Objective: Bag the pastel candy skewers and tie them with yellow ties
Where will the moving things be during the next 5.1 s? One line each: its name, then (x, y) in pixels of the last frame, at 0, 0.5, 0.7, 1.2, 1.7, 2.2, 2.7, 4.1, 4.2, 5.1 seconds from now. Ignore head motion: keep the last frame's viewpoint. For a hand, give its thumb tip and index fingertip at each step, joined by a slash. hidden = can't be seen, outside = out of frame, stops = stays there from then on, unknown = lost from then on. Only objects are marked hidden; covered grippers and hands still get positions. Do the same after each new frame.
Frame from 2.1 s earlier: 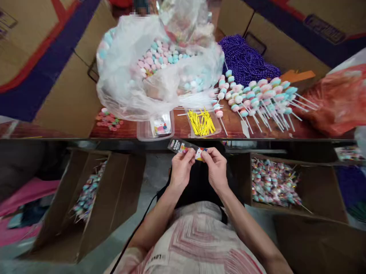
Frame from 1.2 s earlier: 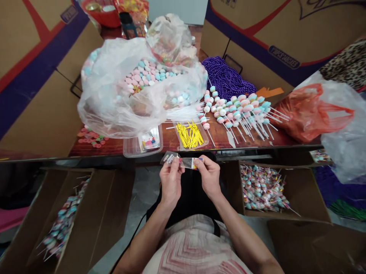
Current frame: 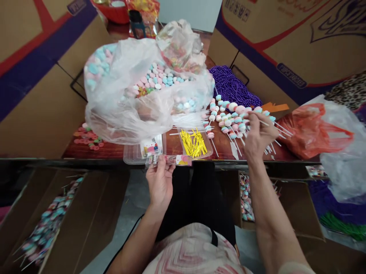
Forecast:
clear printed candy sleeve: (169, 161) (170, 163) (171, 164) (173, 166) (174, 167) (175, 168) (174, 168) (175, 170) stops
pastel candy skewer: (256, 116) (216, 165) (215, 168) (216, 171) (213, 178) (211, 179) (213, 178) (212, 182) (211, 184) (208, 181)
left hand: (165, 155)/(162, 157) (166, 157)/(166, 162) (168, 158)/(168, 163) (169, 160)/(168, 164) (171, 163)/(170, 164) (174, 164)/(171, 165) (173, 163)/(171, 165) (173, 165)/(172, 167) stops
right hand: (253, 114)/(247, 112) (246, 173)/(239, 171) (245, 176)/(240, 175) (246, 180)/(242, 178) (241, 183)/(236, 181) (237, 186)/(235, 183) (238, 186)/(236, 182) (238, 195)/(236, 194) (237, 195)/(235, 193) (232, 187)/(228, 185)

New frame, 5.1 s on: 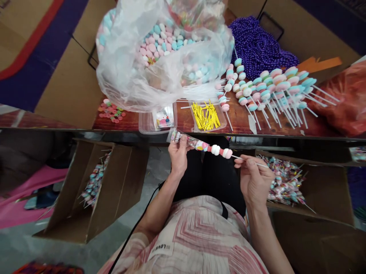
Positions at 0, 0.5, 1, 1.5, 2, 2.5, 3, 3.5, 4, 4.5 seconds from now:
pastel candy skewer: (221, 151) (218, 153) (209, 155) (205, 154) (203, 154) (201, 155) (201, 154) (201, 153) (200, 152) (199, 149)
left hand: (185, 136)/(187, 138) (187, 135)/(188, 141) (190, 136)/(189, 142) (193, 138)/(193, 141) (192, 138)/(193, 140) (190, 137)/(192, 140) (197, 141)/(198, 143) (200, 143)/(202, 145) (196, 142)/(199, 144) (201, 147)/(207, 150)
right hand: (247, 158)/(243, 156) (245, 158)/(242, 158) (227, 165)/(225, 163) (217, 167)/(213, 169) (212, 167)/(208, 169) (210, 168)/(204, 171) (210, 169)/(205, 167) (208, 165)/(203, 163) (209, 162)/(205, 166) (208, 160)/(203, 163)

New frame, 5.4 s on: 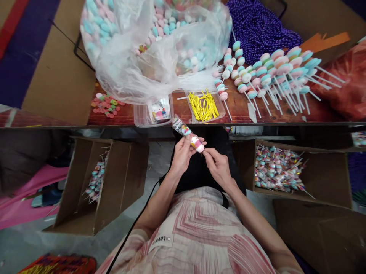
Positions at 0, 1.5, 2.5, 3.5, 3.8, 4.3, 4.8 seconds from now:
left hand: (191, 134)/(196, 137) (190, 134)/(195, 137) (189, 138)/(192, 139) (194, 149)/(193, 151) (192, 149)/(193, 152) (194, 142)/(196, 142) (189, 139)/(193, 139)
right hand: (203, 153)/(200, 155) (200, 152)/(199, 157) (201, 148)/(198, 154) (199, 152)/(195, 157) (199, 152)/(196, 156) (195, 152)/(195, 160) (200, 150)/(197, 156)

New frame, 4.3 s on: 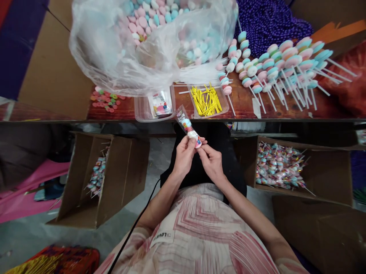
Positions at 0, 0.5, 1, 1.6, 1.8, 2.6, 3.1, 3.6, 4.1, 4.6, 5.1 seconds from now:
clear printed candy sleeve: (188, 128) (190, 129) (188, 130) (182, 131) (181, 131) (189, 133) (190, 136) (188, 136) (188, 135) (183, 134) (183, 135)
pastel candy skewer: (193, 136) (194, 135) (192, 136) (190, 139) (189, 140) (193, 143) (194, 144) (193, 143) (194, 143) (191, 141) (191, 141)
left hand: (197, 138)/(199, 138) (192, 134)/(195, 135) (193, 133)/(194, 134) (192, 132)/(194, 134) (189, 131)/(192, 134) (199, 139)/(199, 139) (199, 138)/(199, 139) (198, 138)/(197, 141) (200, 139)/(198, 141) (193, 135)/(194, 137) (191, 135)/(195, 138)
right hand: (198, 148)/(197, 156) (203, 145)/(200, 152) (199, 149)/(199, 143) (201, 151)/(194, 146) (199, 152)/(192, 147) (200, 149)/(199, 152) (205, 145)/(204, 149) (203, 149)/(197, 149) (206, 144)/(206, 147) (203, 156)/(196, 145) (204, 155)/(196, 145)

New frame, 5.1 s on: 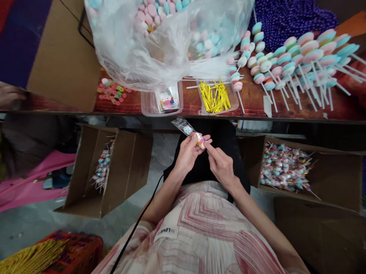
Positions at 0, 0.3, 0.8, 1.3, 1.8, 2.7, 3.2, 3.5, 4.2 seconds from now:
left hand: (198, 132)/(202, 135) (197, 131)/(200, 134) (200, 133)/(201, 133) (210, 140)/(210, 138) (196, 130)/(197, 133) (195, 131)/(199, 134) (197, 133)/(195, 135) (196, 132)/(195, 134) (193, 130)/(198, 134)
right hand: (210, 153)/(202, 142) (206, 153)/(202, 139) (211, 152)/(203, 141) (209, 148)/(204, 142) (208, 150)/(202, 142) (209, 153)/(200, 141) (203, 151)/(199, 140) (203, 151)/(198, 142) (202, 154)/(197, 145)

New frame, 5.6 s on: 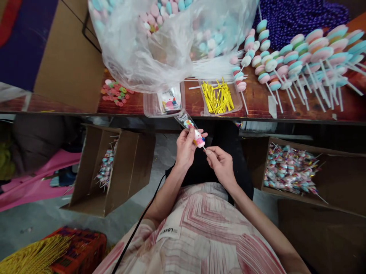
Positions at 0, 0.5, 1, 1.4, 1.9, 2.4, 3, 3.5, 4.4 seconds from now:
clear printed candy sleeve: (190, 129) (196, 126) (197, 125) (200, 129) (202, 130) (198, 126) (194, 130) (193, 128) (199, 125)
pastel candy skewer: (196, 135) (200, 132) (201, 131) (204, 135) (204, 134) (199, 132) (196, 132) (194, 130) (200, 127)
left hand: (195, 126)/(196, 130) (200, 132)/(206, 135) (201, 137)/(201, 141) (203, 144)/(204, 150) (210, 150)/(201, 143) (196, 144)/(195, 141) (198, 149)/(199, 152) (199, 136)/(198, 135) (209, 137)/(211, 139)

